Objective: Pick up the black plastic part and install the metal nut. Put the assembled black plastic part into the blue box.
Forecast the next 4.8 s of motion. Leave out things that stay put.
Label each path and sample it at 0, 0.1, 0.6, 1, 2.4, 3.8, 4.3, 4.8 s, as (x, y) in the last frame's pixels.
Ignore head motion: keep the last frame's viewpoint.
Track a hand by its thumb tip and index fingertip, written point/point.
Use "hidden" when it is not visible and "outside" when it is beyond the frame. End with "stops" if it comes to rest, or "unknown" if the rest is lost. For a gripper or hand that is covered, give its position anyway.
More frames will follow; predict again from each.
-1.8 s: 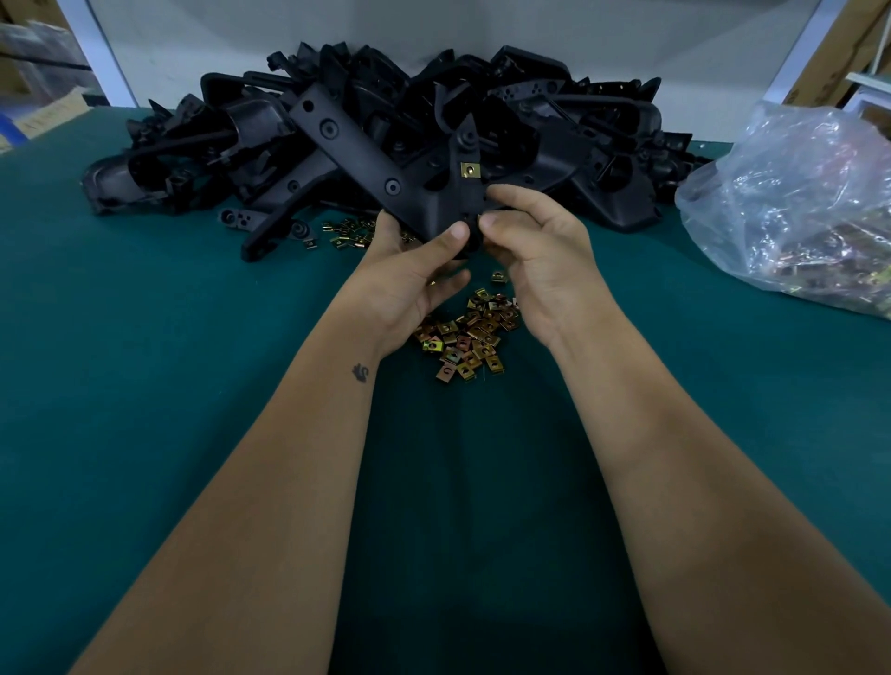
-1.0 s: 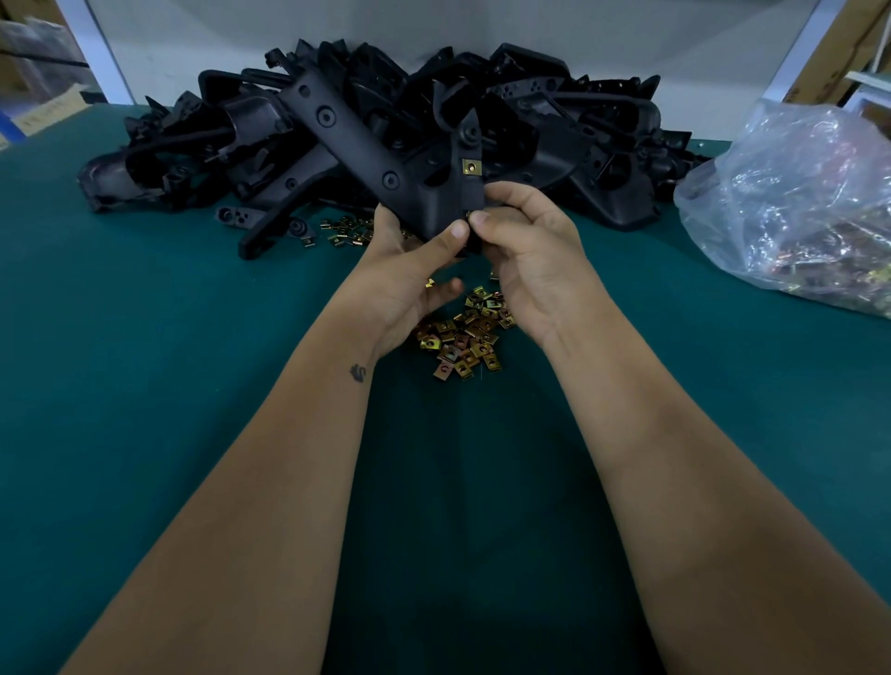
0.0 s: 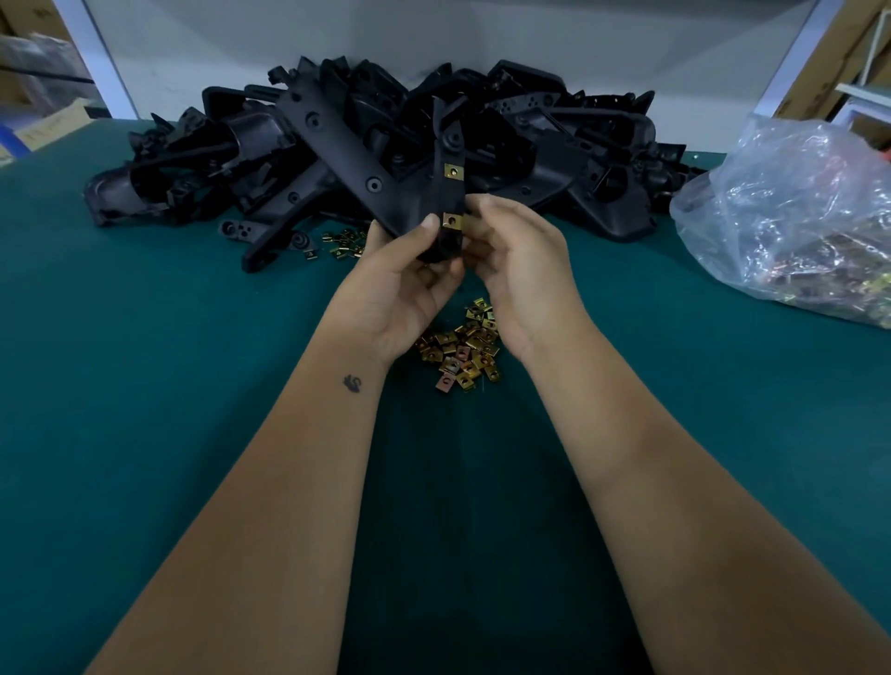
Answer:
black plastic bracket: (387, 193) (376, 206) (386, 211) (394, 208) (460, 211) outside hidden hidden
brass clip nut: (452, 221) (449, 216) (461, 225) (467, 231) (527, 241) hidden hidden hidden
left hand: (440, 222)/(434, 202) (434, 225)/(427, 209) (443, 238)/(440, 202) (440, 243)/(444, 198) (476, 214)/(485, 207) outside outside (410, 233)/(444, 220)
right hand: (479, 210)/(461, 206) (484, 212)/(461, 213) (442, 226)/(457, 249) (439, 219)/(456, 228) (487, 230)/(491, 234) unknown

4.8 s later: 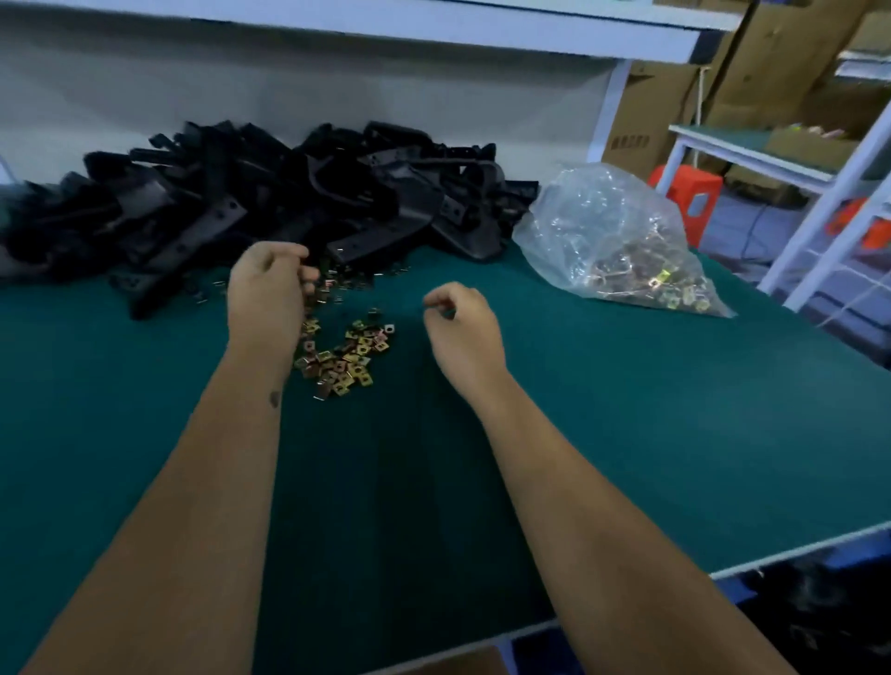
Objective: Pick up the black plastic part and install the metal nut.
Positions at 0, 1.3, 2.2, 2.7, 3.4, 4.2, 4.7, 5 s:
black plastic bracket: (401, 223) (387, 249) (366, 239) (183, 263) (250, 264) (270, 267) (277, 264) (280, 262)
left hand: (283, 271)/(308, 258) (359, 295)/(371, 280) (324, 256)/(338, 256) (209, 287)/(197, 269) (273, 284)/(264, 262) (307, 256)/(298, 256) (315, 258)/(308, 260) (322, 261)/(311, 258)
right hand: (431, 313)/(419, 305) (415, 265)/(411, 253) (401, 257)/(412, 260) (376, 274)/(363, 259) (344, 309)/(346, 299) (349, 273)/(345, 254) (353, 261)/(344, 258) (355, 258)/(344, 258)

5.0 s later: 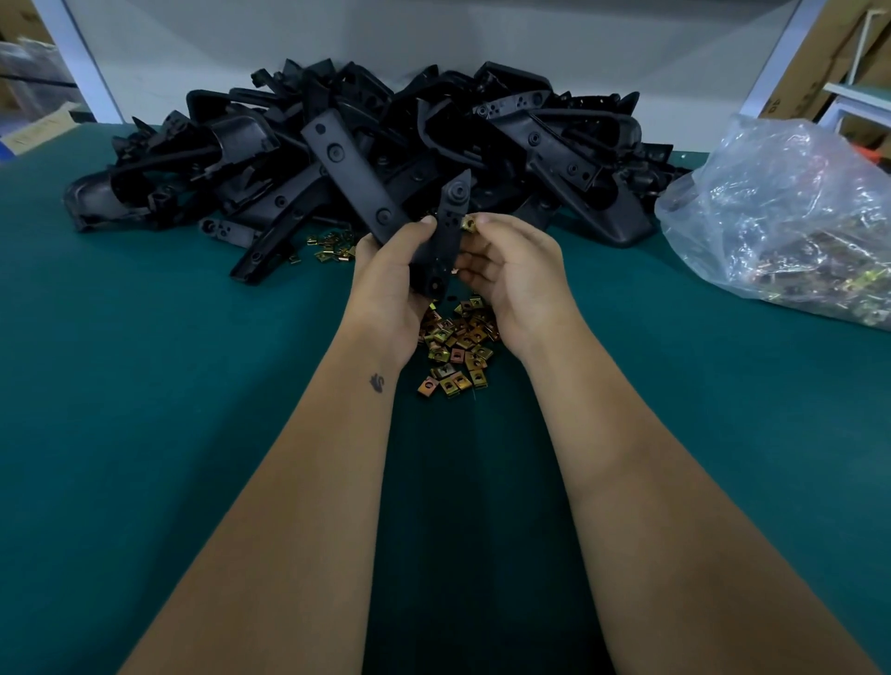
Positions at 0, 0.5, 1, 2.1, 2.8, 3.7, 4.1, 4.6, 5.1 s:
black plastic bracket: (391, 224) (390, 225) (394, 224) (395, 213) (369, 226) (370, 229) (364, 221) (370, 219) (382, 213)
brass clip nut: (469, 223) (466, 222) (470, 224) (464, 218) (429, 219) (427, 213) (415, 188) (422, 182) (441, 187)
brass clip nut: hidden hidden hidden hidden (446, 293) (464, 231) (453, 234) stops
left hand: (434, 225)/(417, 221) (436, 221)/(414, 221) (441, 224)/(418, 223) (443, 223)/(422, 212) (410, 225)/(397, 224) (421, 233)/(399, 228) (414, 245)/(398, 218) (416, 233)/(408, 209) (429, 241)/(415, 203)
right hand: (473, 225)/(462, 224) (470, 226)/(463, 223) (469, 229)/(464, 227) (448, 226)/(444, 223) (440, 292)/(436, 285) (473, 239)/(458, 218) (455, 246)/(442, 225) (451, 245)/(442, 229) (448, 240)/(448, 229)

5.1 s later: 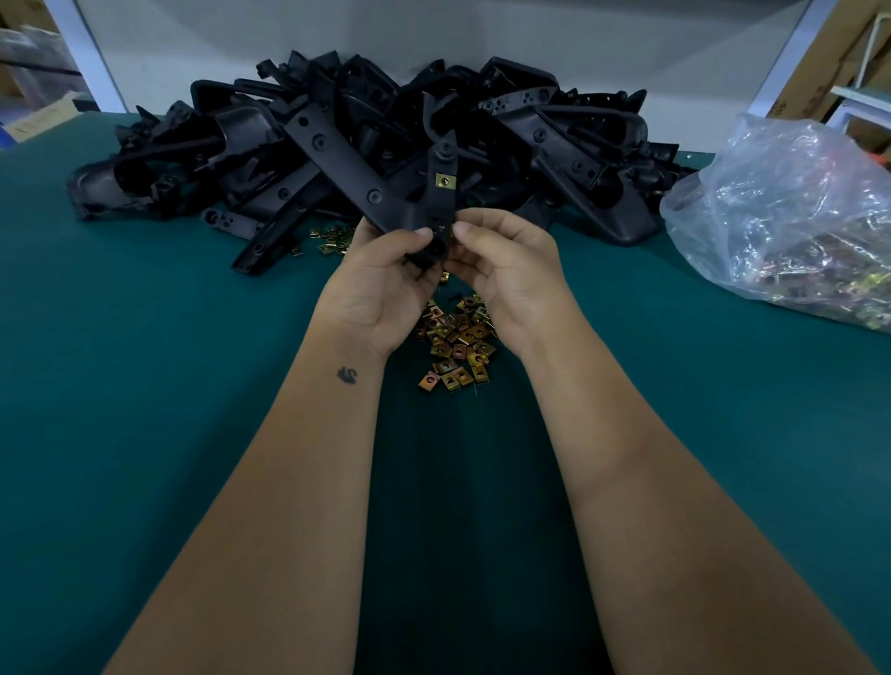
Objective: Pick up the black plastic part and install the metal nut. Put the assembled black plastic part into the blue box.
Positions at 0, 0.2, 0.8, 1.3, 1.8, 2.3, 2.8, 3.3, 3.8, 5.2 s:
black plastic bracket: (386, 206) (386, 206) (400, 197) (402, 194) (401, 193) (389, 205) (402, 209) (423, 222) (523, 232) outside
brass clip nut: (445, 181) (444, 182) (470, 183) (463, 162) (466, 169) (454, 166) (470, 177) (519, 171) (578, 164) hidden
brass clip nut: (454, 230) (454, 231) (468, 226) (466, 212) (466, 218) (466, 213) (479, 225) (538, 212) (613, 196) hidden
left hand: (433, 235)/(420, 196) (434, 236)/(420, 198) (458, 241)/(421, 203) (456, 231)/(436, 204) (456, 232)/(426, 199) (447, 236)/(414, 208) (439, 245)/(425, 206) (434, 213)/(434, 200) (506, 219)/(494, 198) outside
right hand: (452, 235)/(452, 224) (455, 236)/(455, 225) (464, 233)/(470, 212) (474, 207)/(471, 196) (472, 216)/(472, 191) (482, 205)/(473, 208) (451, 221)/(452, 238) (475, 206)/(477, 223) (544, 241)/(546, 237) outside

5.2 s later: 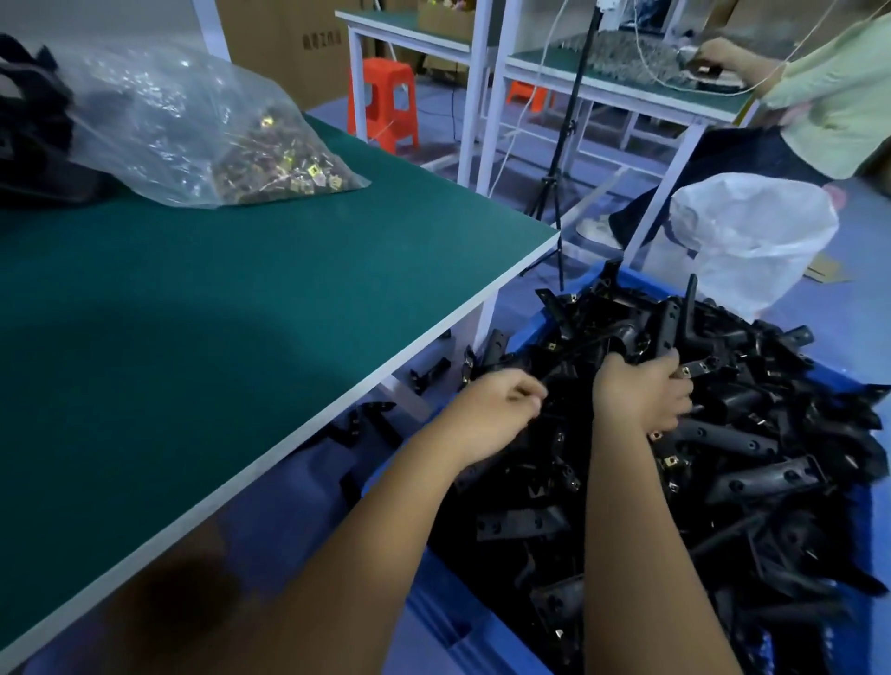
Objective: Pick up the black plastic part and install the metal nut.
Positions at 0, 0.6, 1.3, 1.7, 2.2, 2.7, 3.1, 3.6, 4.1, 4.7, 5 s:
left hand: (538, 396)/(554, 396) (26, 246)/(37, 225) outside outside outside outside outside outside outside outside outside
right hand: (618, 361)/(673, 355) (83, 190)/(91, 153) outside outside outside outside outside outside outside outside outside

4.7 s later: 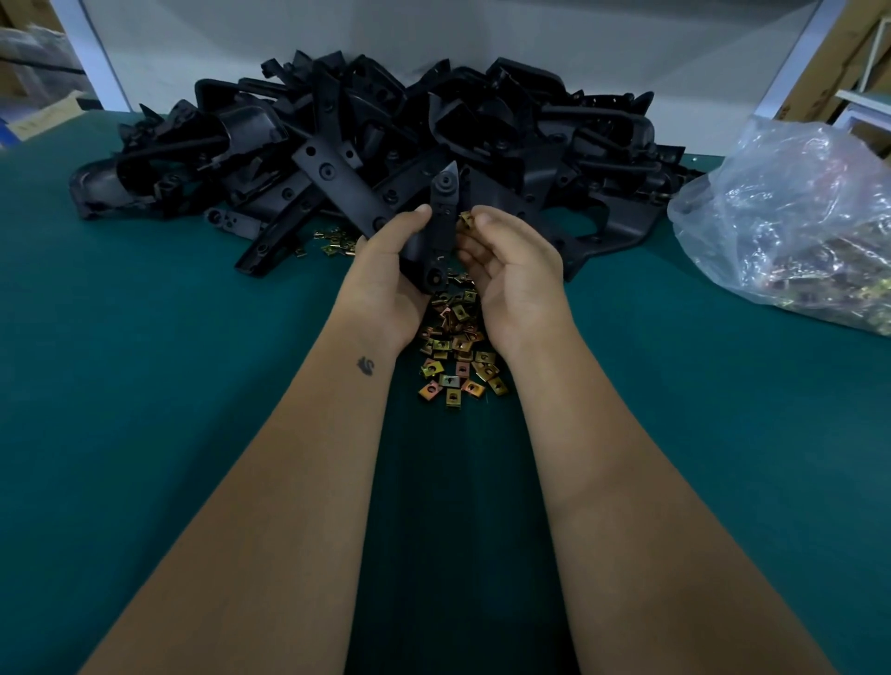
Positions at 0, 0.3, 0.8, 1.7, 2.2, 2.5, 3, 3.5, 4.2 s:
black plastic bracket: (386, 224) (386, 224) (386, 224) (392, 226) (398, 226) (402, 226) (410, 223) (403, 223) (344, 215)
brass clip nut: (466, 220) (466, 218) (466, 213) (472, 222) (479, 219) (481, 219) (485, 218) (470, 212) (385, 167)
left hand: (433, 213)/(417, 212) (434, 216)/(418, 214) (434, 216)/(421, 216) (441, 221)/(422, 222) (447, 225)/(419, 215) (453, 223)/(427, 212) (465, 222)/(420, 222) (451, 218)/(423, 213) (387, 235)/(378, 219)
right hand: (470, 228)/(468, 215) (459, 243)/(465, 215) (470, 220)/(467, 220) (475, 224)/(466, 228) (485, 218)/(475, 229) (462, 219)/(463, 231) (464, 223)/(462, 227) (473, 221)/(469, 209) (486, 288)/(471, 270)

